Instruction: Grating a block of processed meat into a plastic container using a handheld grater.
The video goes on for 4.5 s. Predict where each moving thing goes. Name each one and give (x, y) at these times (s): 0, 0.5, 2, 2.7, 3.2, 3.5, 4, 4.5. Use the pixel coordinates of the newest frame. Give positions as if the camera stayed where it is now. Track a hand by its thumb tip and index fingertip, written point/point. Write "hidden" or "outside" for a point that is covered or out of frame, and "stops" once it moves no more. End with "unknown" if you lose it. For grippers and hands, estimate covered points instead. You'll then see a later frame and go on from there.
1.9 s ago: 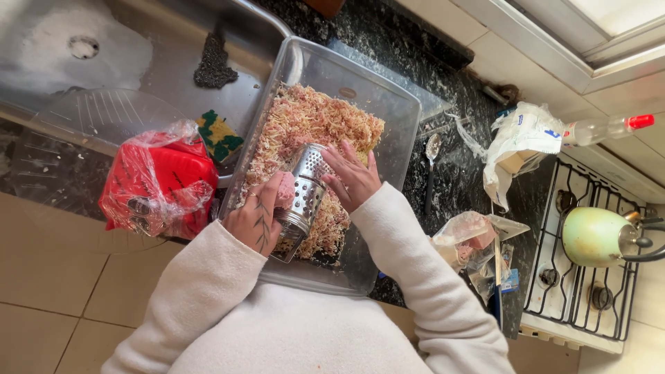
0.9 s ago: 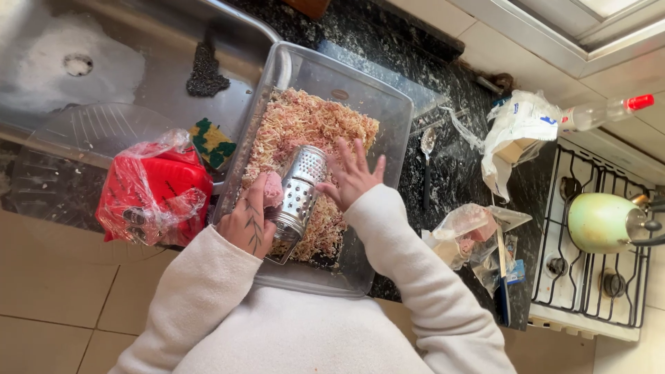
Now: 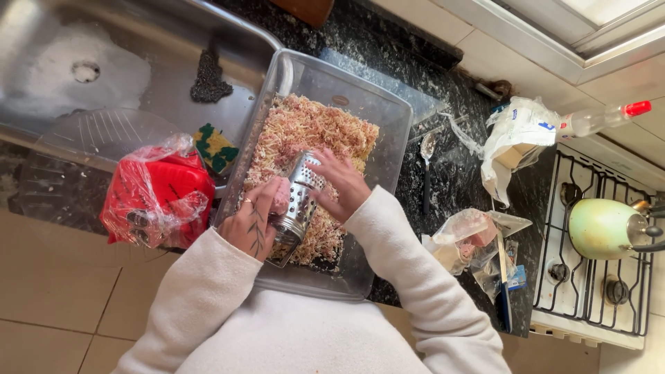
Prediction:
chunk of pink processed meat: (279, 195) (281, 195) (312, 174) (322, 150) (314, 170) (322, 160) (312, 168) (317, 159)
left hand: (267, 226)/(274, 178) (261, 222)/(252, 168) (264, 225)/(275, 197) stops
right hand: (310, 194)/(307, 162) (290, 215)/(279, 182) (306, 193)/(301, 173) (313, 163)/(312, 150) (308, 187)/(302, 179) (316, 166)/(312, 164) (302, 188)/(298, 177) (307, 173)/(305, 162)

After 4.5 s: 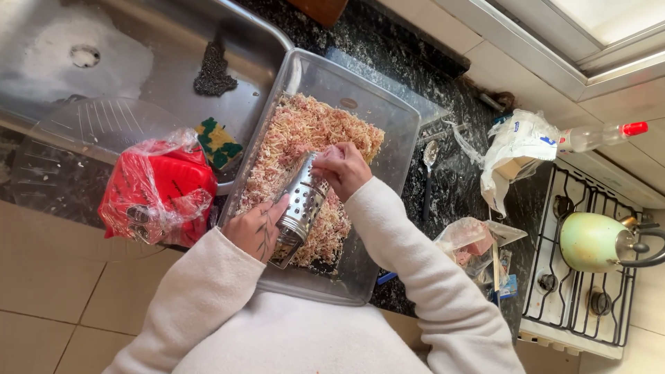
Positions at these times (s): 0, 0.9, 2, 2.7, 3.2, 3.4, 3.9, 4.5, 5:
chunk of pink processed meat: (326, 160) (322, 166) (323, 174) (320, 161) (317, 169) (317, 168) (322, 175) (316, 178) (317, 161)
right hand: (316, 174)/(314, 163) (314, 183)/(308, 173) (320, 191)/(313, 171) (317, 175)/(306, 160) (324, 176)/(319, 155) (321, 180)/(316, 158) (314, 200)/(314, 167) (319, 194)/(316, 181) (320, 175)/(318, 164)

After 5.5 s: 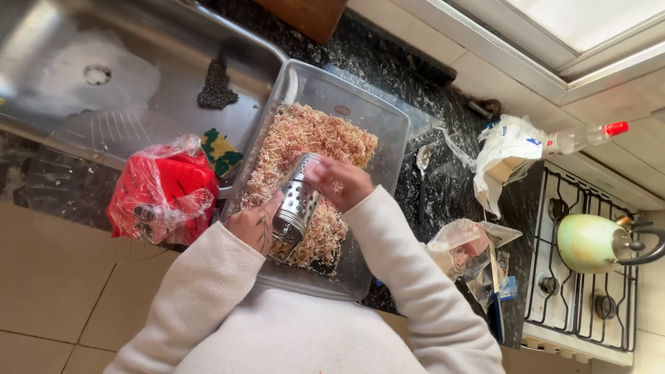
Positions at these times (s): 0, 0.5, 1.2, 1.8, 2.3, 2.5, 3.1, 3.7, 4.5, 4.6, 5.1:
cylindrical metal grater: (296, 203) (295, 200) (297, 201) (294, 200) (298, 200) (297, 202) (298, 196) (297, 198) (313, 134) (306, 151) (301, 182)
chunk of pink processed meat: (315, 171) (311, 164) (321, 160) (313, 165) (330, 149) (328, 163) (335, 167) (349, 159) (366, 152) stops
left hand: (264, 215)/(278, 192) (264, 216)/(276, 189) (266, 217)/(278, 192) (271, 221)/(273, 194) (266, 215)/(271, 194) (266, 219)/(271, 195) (268, 219)/(272, 189) (263, 205)/(268, 190) (287, 129)/(272, 130) (275, 153)/(265, 150) (281, 191)/(278, 185)
right hand: (315, 184)/(313, 173) (315, 177)/(303, 160) (320, 178)/(310, 166) (322, 182)/(304, 164) (329, 157)/(320, 145) (327, 170)/(321, 155) (340, 163)/(331, 152) (360, 150)/(349, 143) (378, 147)/(371, 135) stops

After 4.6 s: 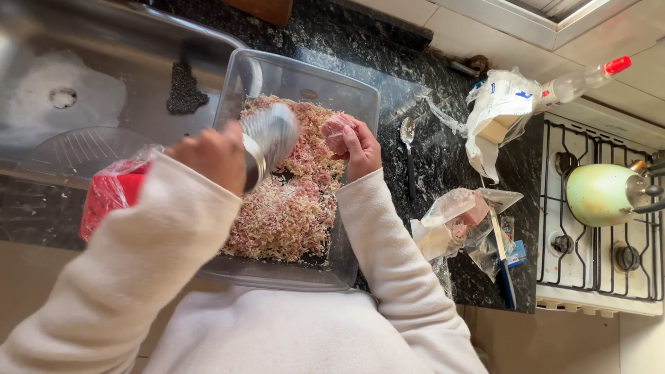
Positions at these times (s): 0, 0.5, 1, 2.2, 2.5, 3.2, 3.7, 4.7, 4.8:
cylindrical metal grater: (263, 143) (267, 176) (272, 188) (252, 197) stops
chunk of pink processed meat: (338, 135) (335, 137) (331, 134) (267, 158) (270, 152) (267, 166) (274, 153) (294, 156) (297, 155)
left hand: (229, 150)/(219, 148) (247, 188)/(244, 183) (245, 192)/(241, 182) (216, 218)/(216, 227) (217, 223)/(216, 229) (216, 230)/(218, 194) (217, 227)/(215, 194) stops
right hand: (349, 127)/(341, 116) (346, 130)/(337, 119) (340, 130)/(331, 119) (276, 170)/(256, 157) (278, 164)/(258, 151) (277, 181)/(256, 169) (279, 162)/(263, 149) (306, 141)/(291, 140) (311, 139)/(296, 139)

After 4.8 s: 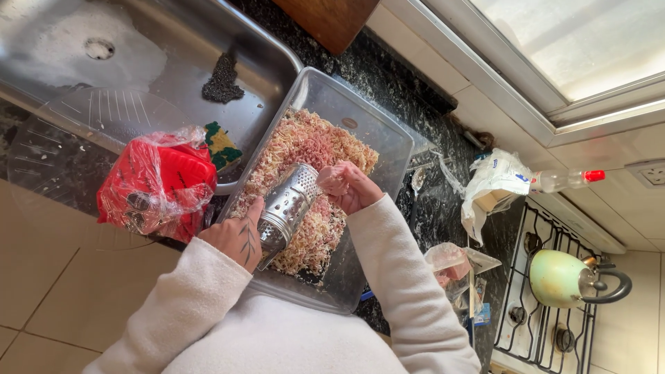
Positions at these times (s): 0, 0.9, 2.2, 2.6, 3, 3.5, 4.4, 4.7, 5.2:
chunk of pink processed meat: (332, 180) (315, 171) (314, 173) (325, 171) (309, 179) (319, 171) (312, 175) (317, 183) (312, 179)
right hand: (350, 169)/(335, 164) (314, 176)/(309, 165) (323, 183)/(307, 171) (325, 178)/(319, 166) (312, 192)/(300, 179) (318, 177)/(313, 163) (316, 182)/(305, 171) (320, 190)/(312, 180) (317, 186)/(305, 179)

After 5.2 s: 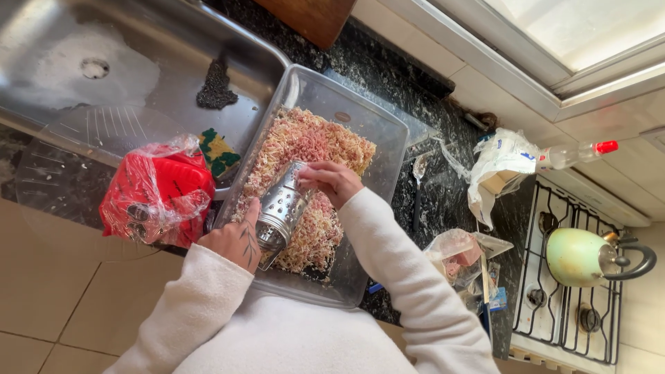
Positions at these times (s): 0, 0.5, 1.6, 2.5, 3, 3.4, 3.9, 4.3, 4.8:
chunk of pink processed meat: (306, 177) (327, 173) (383, 214) (391, 205) stops
left hand: (244, 231)/(251, 197) (246, 217)/(243, 229) (256, 222)/(257, 206) (260, 219)/(257, 204) (261, 219)/(258, 205) (259, 221)/(257, 205) (261, 218)/(259, 203) stops
right hand: (312, 183)/(300, 177) (337, 168)/(327, 158) (393, 210)/(393, 207) (320, 202)/(307, 176) (319, 204)/(310, 177) (326, 202)/(307, 176) (329, 195)/(332, 170) (325, 202)/(310, 175) (322, 211)/(306, 180)

